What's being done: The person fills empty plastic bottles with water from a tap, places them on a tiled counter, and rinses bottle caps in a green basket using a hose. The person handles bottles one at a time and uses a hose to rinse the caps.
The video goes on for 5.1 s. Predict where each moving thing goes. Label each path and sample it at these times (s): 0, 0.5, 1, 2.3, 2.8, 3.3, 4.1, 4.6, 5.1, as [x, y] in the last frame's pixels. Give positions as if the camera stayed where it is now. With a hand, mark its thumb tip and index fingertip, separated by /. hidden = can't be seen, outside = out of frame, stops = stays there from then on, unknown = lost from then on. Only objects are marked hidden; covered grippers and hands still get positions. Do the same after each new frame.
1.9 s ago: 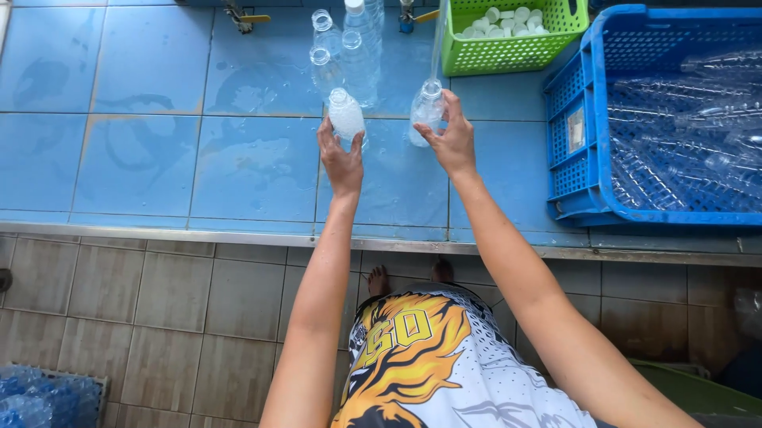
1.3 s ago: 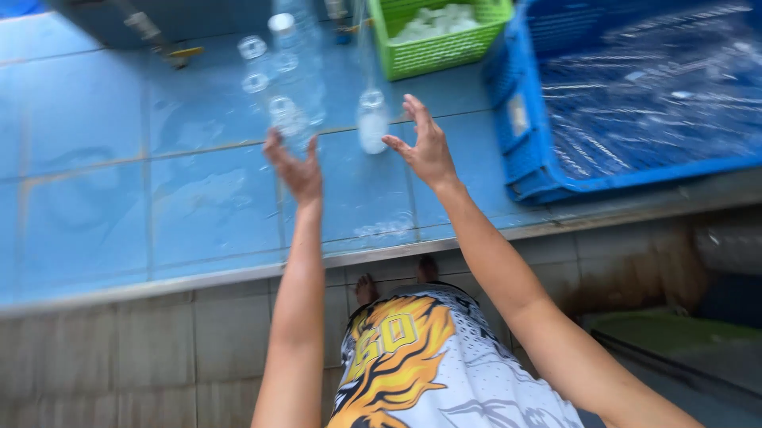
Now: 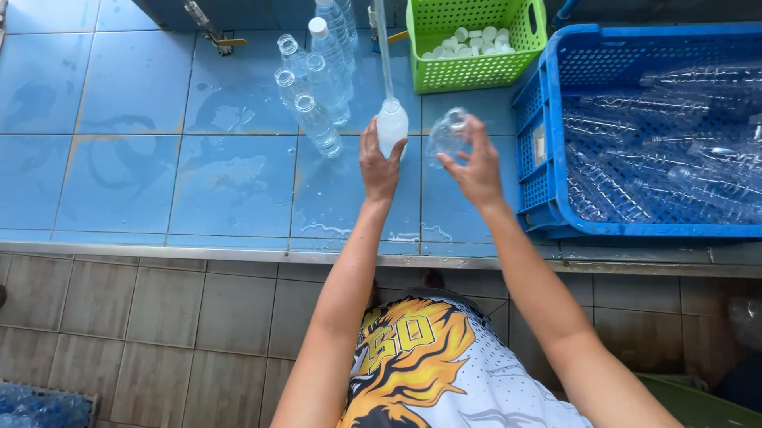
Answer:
clear plastic bottle: [392, 126] [324, 163] [282, 123] stops
clear plastic bottle: [448, 137] [391, 128] [388, 125] [394, 121] [392, 117] [316, 163] [302, 146] [299, 158] [299, 158]
clear plastic bottle: hidden hidden hidden [678, 114] [463, 143] [389, 128] [388, 125] [376, 135] [394, 116]
left hand: [405, 136]/[374, 115] [340, 175]/[307, 157] [300, 131]/[268, 120] [411, 131]/[370, 106] [405, 134]/[377, 112] [335, 172]/[300, 157] [322, 152]/[284, 139] [379, 164]/[338, 137] [405, 130]/[371, 107]
right hand: [438, 154]/[462, 114] [382, 143]/[402, 108] [381, 136]/[403, 102] [656, 104]/[696, 64] [451, 165]/[476, 127] [385, 144]/[404, 113] [385, 139]/[405, 109] unknown

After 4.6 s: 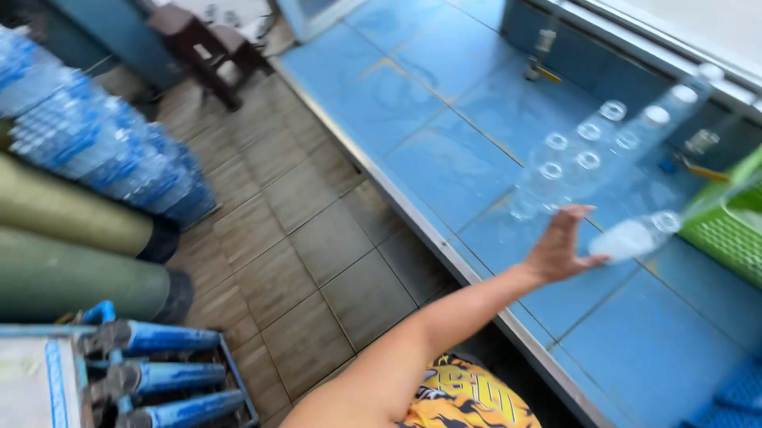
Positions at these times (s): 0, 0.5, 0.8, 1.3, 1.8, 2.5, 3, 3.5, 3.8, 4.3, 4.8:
clear plastic bottle: [633, 237] [647, 234] [632, 224] [637, 232] [532, 229] [506, 182] stops
clear plastic bottle: hidden hidden outside [758, 323] [637, 245] [637, 248] [649, 247] [649, 247] [645, 244] [593, 235] [521, 210]
clear plastic bottle: hidden hidden hidden hidden hidden hidden hidden outside outside [639, 245] [636, 241]
left hand: [609, 258]/[595, 210] [645, 253]/[629, 210] [632, 246]/[616, 207] [631, 257]/[621, 220] [535, 248]/[527, 213] [518, 198]/[506, 165] [520, 198]/[497, 173] [646, 266]/[622, 211] [646, 261]/[629, 220] [594, 254]/[581, 217] [526, 229]/[509, 196]

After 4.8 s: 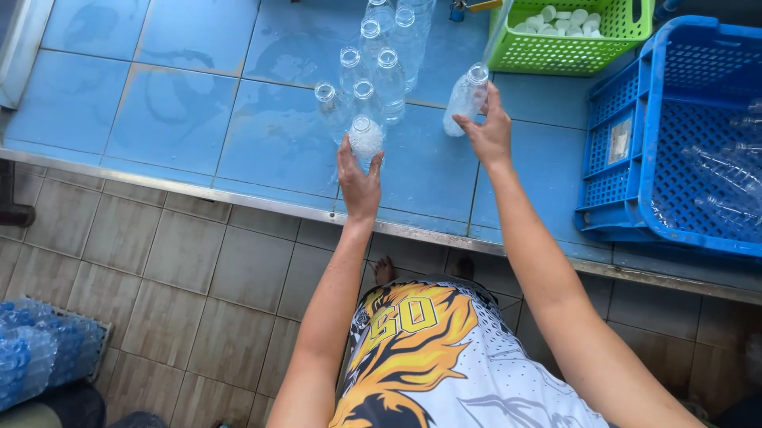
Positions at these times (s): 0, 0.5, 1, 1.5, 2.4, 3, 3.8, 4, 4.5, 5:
clear plastic bottle: [466, 101] [470, 102] [470, 102] [466, 101] [400, 165] [314, 162] [327, 153] stops
clear plastic bottle: hidden hidden hidden outside [464, 104] [460, 105] [470, 110] [470, 110] [468, 98] [425, 148]
clear plastic bottle: hidden hidden hidden hidden hidden hidden hidden hidden outside [469, 108]
left hand: [382, 152]/[347, 133] [378, 153]/[335, 138] [478, 131]/[439, 101] [479, 116]/[445, 90] [413, 178]/[387, 153] [333, 169]/[296, 155] [340, 171]/[294, 151] [389, 175]/[365, 166] [479, 112]/[450, 86] [438, 159]/[409, 133]
right hand: [454, 111]/[483, 78] [465, 117]/[501, 80] outside outside [449, 113]/[477, 76] [448, 115]/[478, 75] [724, 146]/[757, 118] [733, 204]/outside outside [457, 126]/[486, 94]

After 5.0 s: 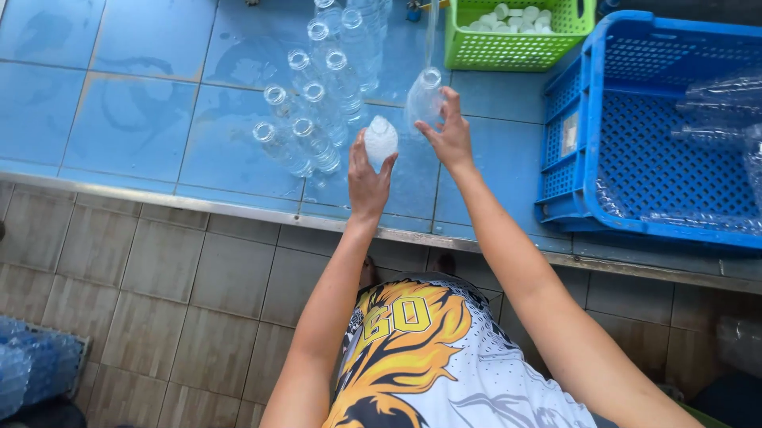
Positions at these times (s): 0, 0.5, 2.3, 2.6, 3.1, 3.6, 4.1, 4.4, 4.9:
clear plastic bottle: [380, 143] [319, 175] [305, 178] stops
clear plastic bottle: [424, 102] [425, 95] [418, 88] [408, 104] [363, 153] [365, 142] [355, 116] stops
clear plastic bottle: hidden hidden outside [459, 116] [416, 106] [417, 107] [417, 107] [417, 107] [418, 98]
left hand: [395, 153]/[364, 128] [341, 179]/[304, 164] [436, 108]/[404, 81] [421, 119]/[389, 94] [382, 162]/[348, 140] [382, 149]/[345, 126] [382, 178]/[353, 156] [416, 143]/[387, 120] [435, 105]/[402, 88]
right hand: [413, 120]/[439, 87] [416, 114]/[435, 87] outside [439, 131]/[466, 92] [408, 118]/[431, 85] [376, 168]/[382, 132] [359, 155]/[375, 112] [654, 91]/[653, 91] [701, 93]/[749, 52]

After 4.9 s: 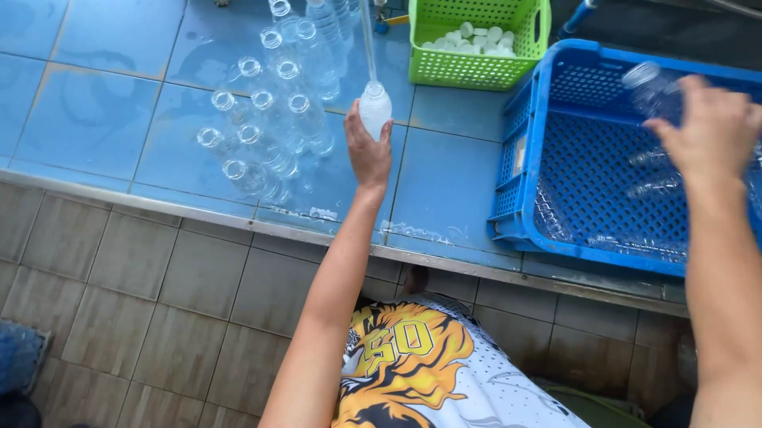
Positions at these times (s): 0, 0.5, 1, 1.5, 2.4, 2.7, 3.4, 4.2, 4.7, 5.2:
clear plastic bottle: [375, 111] [332, 149] [298, 151] stops
clear plastic bottle: [673, 101] [377, 125] [373, 117] [379, 117] [377, 104] [373, 106] [315, 184] [287, 185] stops
clear plastic bottle: hidden hidden hidden hidden [718, 201] [644, 83] [372, 114] stops
clear plastic bottle: [550, 212] [550, 212] [550, 212] [550, 212] [550, 212] [550, 212] [550, 212] [550, 212] [557, 185] [673, 130]
left hand: [391, 119]/[358, 100] [348, 157]/[314, 139] [314, 156]/[277, 147] [323, 175]/[283, 168] [393, 110]/[355, 96] [389, 112]/[352, 98] [331, 188]/[294, 175] [308, 184]/[256, 183] [398, 136]/[358, 126] [390, 121]/[355, 108]
right hand: [645, 122]/[688, 86] [369, 137]/[390, 102] [364, 126]/[386, 91] [485, 134]/[491, 116] [671, 180]/[675, 192] [636, 116]/[658, 52] [361, 122]/[381, 86] [445, 141]/[449, 118] [537, 200]/[550, 149] [651, 150]/[687, 69]

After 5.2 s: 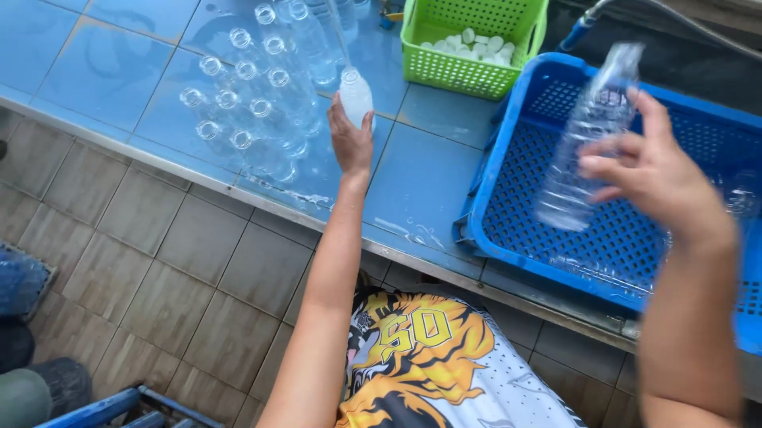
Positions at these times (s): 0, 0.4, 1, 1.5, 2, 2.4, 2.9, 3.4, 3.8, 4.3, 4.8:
clear plastic bottle: [355, 97] [342, 104] [355, 147] [389, 79] [359, 29] stops
clear plastic bottle: [589, 140] [374, 115] [346, 96] [346, 96] [346, 96] [353, 93] [360, 88] [340, 112] [319, 149] [393, 129] [366, 54]
clear plastic bottle: [653, 179] [653, 179] [653, 179] [653, 179] [653, 179] [653, 179] [658, 188] [385, 99] [352, 95] stops
left hand: [371, 109]/[338, 92] [351, 121]/[321, 101] [359, 160]/[334, 130] [368, 139]/[350, 117] [362, 116]/[325, 83] [373, 119]/[337, 82] [374, 112]/[343, 87] [355, 125]/[325, 99] [338, 160]/[309, 133] [405, 146]/[379, 111] [367, 118]/[328, 83]
right hand: [581, 162]/[631, 89] [371, 131]/[389, 97] [368, 170]/[369, 119] [377, 92]/[398, 62] [350, 40]/[359, 2] [400, 88]/[428, 59] [664, 187]/[656, 166] [374, 115]/[403, 79] [344, 106]/[366, 74] [387, 151]/[399, 115] [365, 80]/[372, 42]

